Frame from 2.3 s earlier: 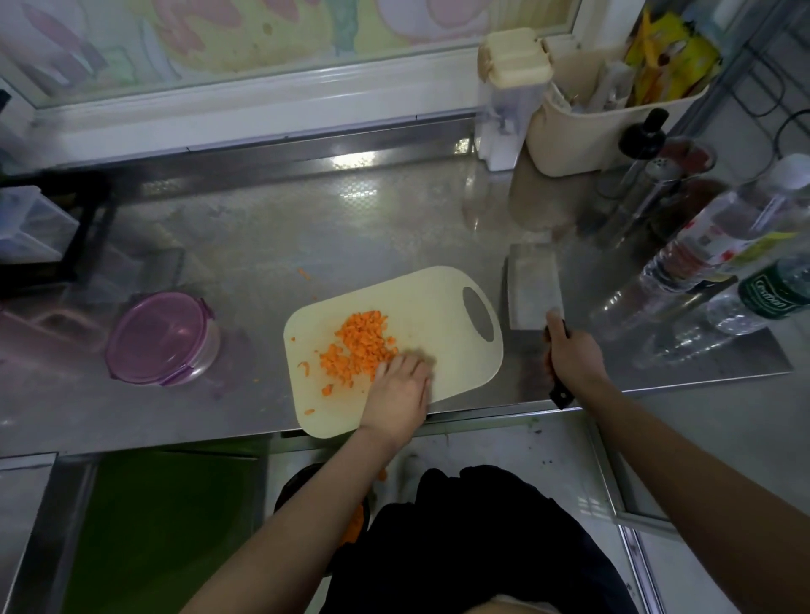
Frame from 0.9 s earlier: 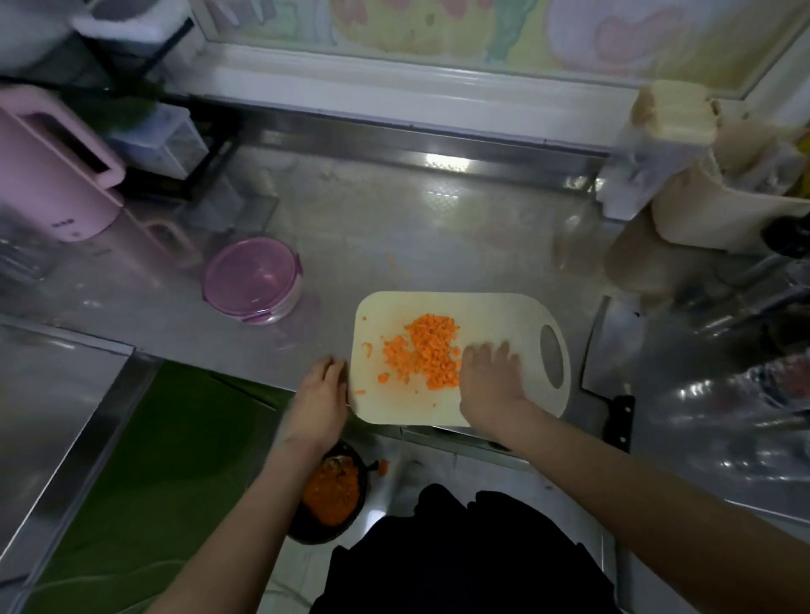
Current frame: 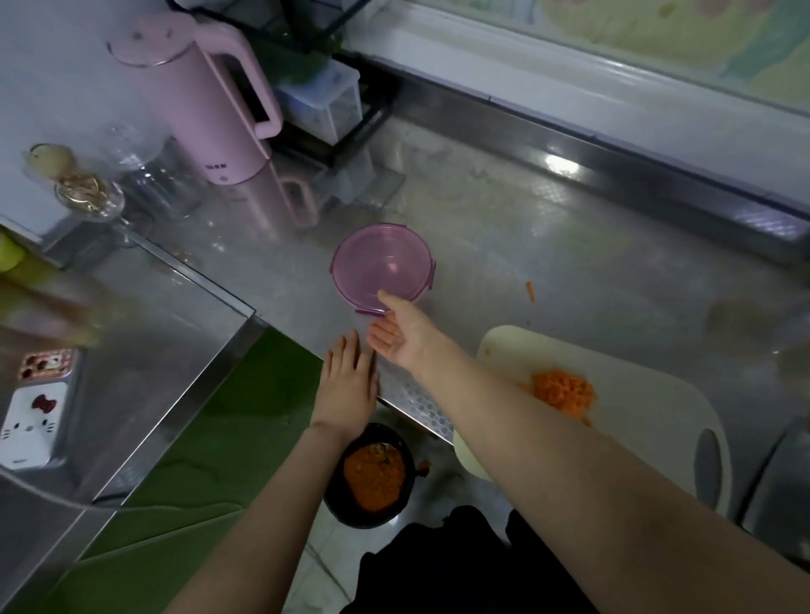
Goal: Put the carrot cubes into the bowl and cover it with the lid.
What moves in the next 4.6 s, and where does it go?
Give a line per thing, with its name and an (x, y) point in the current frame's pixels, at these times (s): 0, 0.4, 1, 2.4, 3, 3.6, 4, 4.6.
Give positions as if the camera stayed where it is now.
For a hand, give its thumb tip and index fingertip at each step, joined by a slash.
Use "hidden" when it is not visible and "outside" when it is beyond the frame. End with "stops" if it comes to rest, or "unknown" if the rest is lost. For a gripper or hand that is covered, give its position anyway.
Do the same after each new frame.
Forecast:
round purple lid: (382, 267) (397, 278) (416, 315) (425, 330) (427, 341) (426, 343) (428, 343) (335, 238)
clear plastic bowl: (385, 277) (398, 290) (416, 324) (425, 335) (427, 345) (426, 347) (427, 346) (420, 362)
left hand: (376, 367)/(367, 331) (378, 368)/(371, 338) (373, 315)/(374, 332) (380, 348)/(388, 368) (386, 286)/(391, 313) (375, 309)/(381, 329) (372, 301)/(381, 318) (303, 272)/(309, 274)
right hand: (371, 294)/(371, 311) (408, 305)/(406, 313) (446, 335)/(449, 348) (438, 301)/(464, 288) (448, 314)/(467, 308) (449, 316)/(471, 320) (449, 318)/(461, 314) (465, 300)/(467, 287)

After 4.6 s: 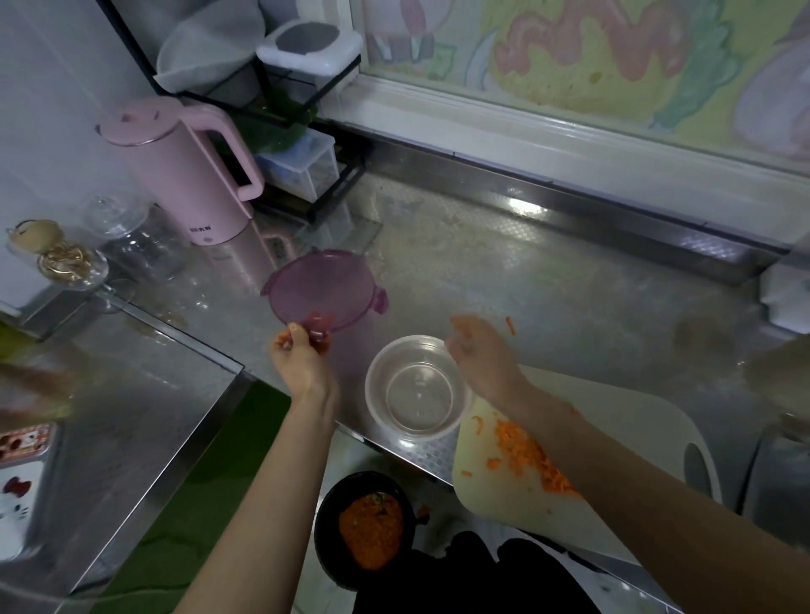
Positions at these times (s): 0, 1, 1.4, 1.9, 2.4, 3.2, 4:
pale yellow cutting board: (590, 461) (590, 461) (590, 461) (586, 454) (613, 473) (472, 340) (376, 291)
pile of carrot cubes: (529, 456) (529, 456) (529, 456) (529, 456) (592, 486) (469, 361) (356, 317)
round purple lid: (323, 291) (301, 349) stops
left hand: (293, 325)/(299, 327) (471, 501)/(496, 479) (441, 539)/(477, 487) (464, 536)/(491, 502) (534, 585)/(548, 563) (380, 356)/(399, 367) (294, 334)/(315, 334)
right hand: (451, 340)/(451, 327) (577, 480)/(582, 469) (529, 545)/(516, 544) (543, 527)/(517, 517) (580, 550)/(580, 530) (553, 397)/(536, 387) (347, 339)/(347, 295)

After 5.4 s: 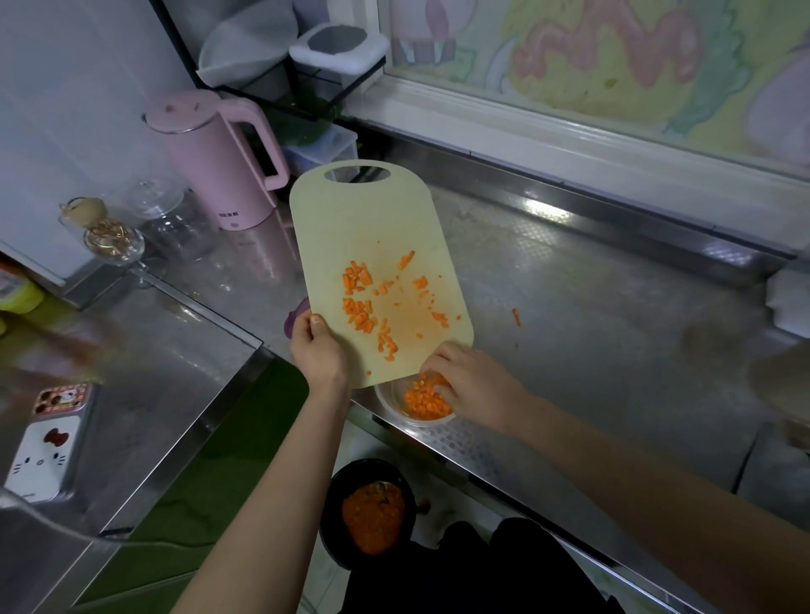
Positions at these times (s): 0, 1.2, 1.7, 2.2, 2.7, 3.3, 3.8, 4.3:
pale yellow cutting board: (378, 272) (408, 276) (408, 277) (409, 277) (417, 278) (408, 272) (403, 263) (415, 263)
pile of carrot cubes: (424, 398) (398, 338) (395, 337) (394, 338) (401, 338) (394, 338) (393, 329) (395, 330)
left hand: (312, 318)/(332, 318) (331, 318)/(352, 319) (326, 319)/(349, 320) (326, 316)/(348, 317) (331, 314)/(355, 318) (325, 316)/(346, 316) (327, 310)/(348, 314) (330, 304)/(353, 304)
right hand: (432, 381)/(419, 365) (405, 327)/(388, 296) (411, 325)/(406, 285) (414, 308)/(404, 277) (434, 336)/(438, 295) (429, 365)/(420, 322) (403, 376)/(418, 321) (413, 370)/(415, 328)

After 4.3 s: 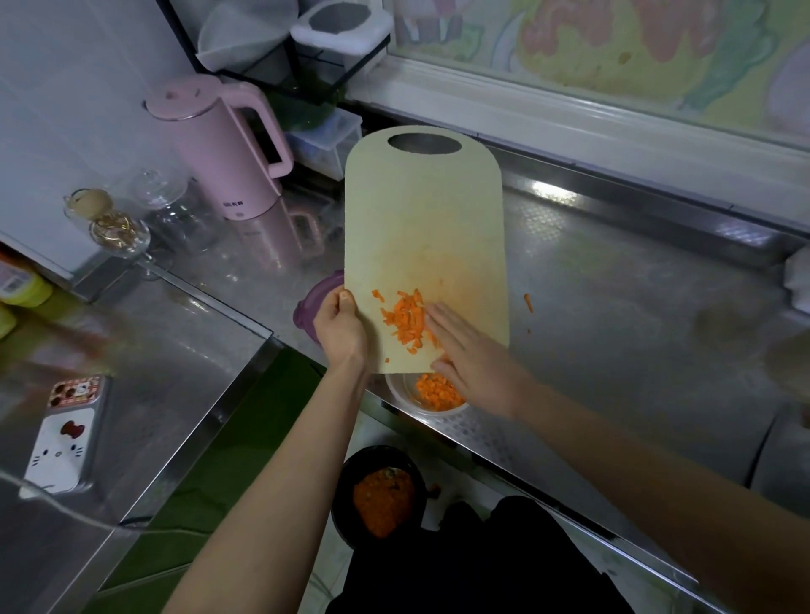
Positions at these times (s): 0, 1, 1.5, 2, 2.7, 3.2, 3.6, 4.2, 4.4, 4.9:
pile of carrot cubes: (408, 318) (418, 330) (423, 333) (420, 334) (412, 339) (432, 390) (441, 384) stops
left hand: (341, 292)/(364, 292) (350, 301)/(374, 300) (350, 302)/(375, 301) (346, 300)/(373, 302) (350, 301)/(371, 299) (347, 301)/(372, 302) (335, 307)/(360, 309) (356, 302)/(376, 296) (350, 300)/(373, 299) (362, 295)/(387, 294)
right hand: (427, 358)/(428, 315) (447, 371)/(443, 337) (448, 339)/(454, 309) (447, 352)/(449, 344) (412, 335)/(397, 293) (452, 401)/(436, 370) (463, 377)/(464, 328) (426, 389)/(410, 345) (483, 404)/(440, 371) (502, 373)/(492, 372)

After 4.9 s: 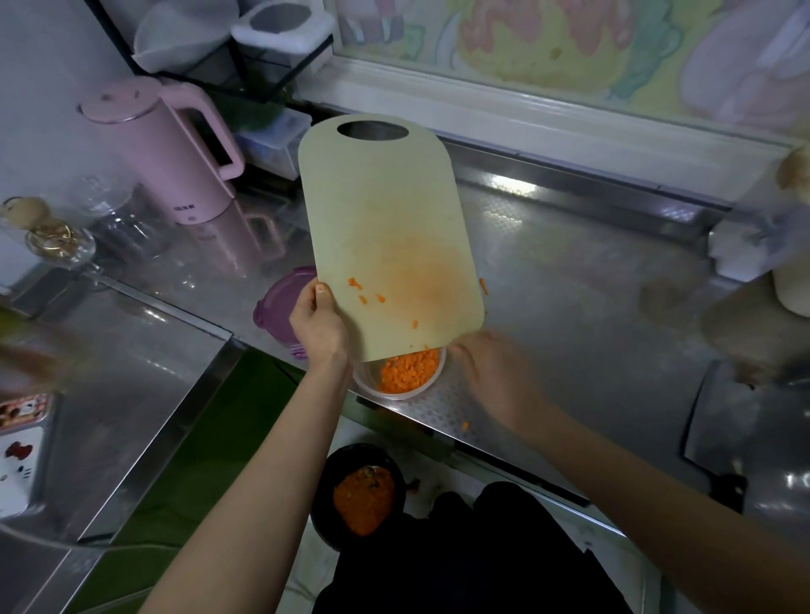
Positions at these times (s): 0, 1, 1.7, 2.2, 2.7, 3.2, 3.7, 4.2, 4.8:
pale yellow cutting board: (390, 237) (627, 317) (631, 326) stops
pile of carrot cubes: (409, 370) (409, 370) (409, 370) (409, 370) (415, 363) (428, 363) (429, 357) stops
round purple lid: (282, 306) (282, 306) (282, 306) (282, 306) (310, 324) (333, 300) (415, 316) (427, 343) (413, 347)
clear plastic bowl: (399, 370) (399, 370) (399, 370) (399, 370) (402, 348) (416, 350) (423, 357) (423, 357) (415, 351)
left hand: (316, 285)/(341, 283) (498, 368)/(499, 349) (488, 387)/(501, 359) (326, 355)/(330, 327) (331, 391)/(330, 346) (326, 340)/(320, 318) (449, 354)/(452, 351) (386, 352)/(368, 323) (373, 355)/(366, 340)
right hand: (457, 351)/(449, 351) (669, 403)/(652, 401) (562, 423)/(569, 420) (434, 362)/(443, 361) (439, 359)/(434, 369) (453, 361)/(449, 363) (468, 314)/(448, 328) (466, 340)/(456, 342) (451, 346)/(452, 363)

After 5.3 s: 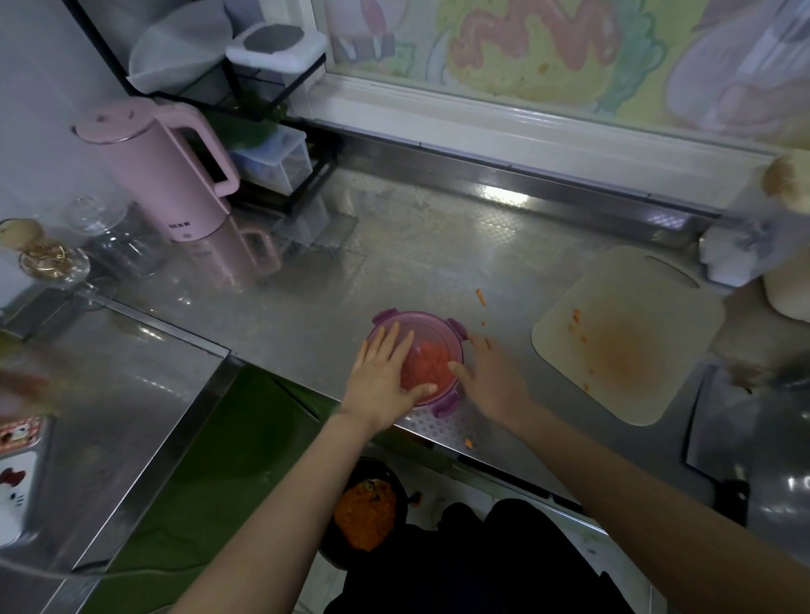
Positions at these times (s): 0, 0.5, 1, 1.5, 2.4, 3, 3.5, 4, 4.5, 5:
left hand: (435, 381)/(410, 322) (436, 380)/(412, 321) (438, 381)/(413, 322) (417, 354)/(394, 302) (415, 367)/(398, 309) (361, 388)/(392, 346) (347, 418)/(380, 372) (386, 392)/(394, 346) (392, 400)/(392, 350) (404, 408)/(403, 363)
right hand: (450, 359)/(464, 331) (447, 344)/(442, 341) (450, 343)/(450, 344) (429, 366)/(452, 321) (429, 371)/(454, 324) (425, 371)/(450, 325) (424, 372)/(447, 327) (425, 388)/(430, 330) (428, 409)/(425, 349) (425, 406)/(424, 349)

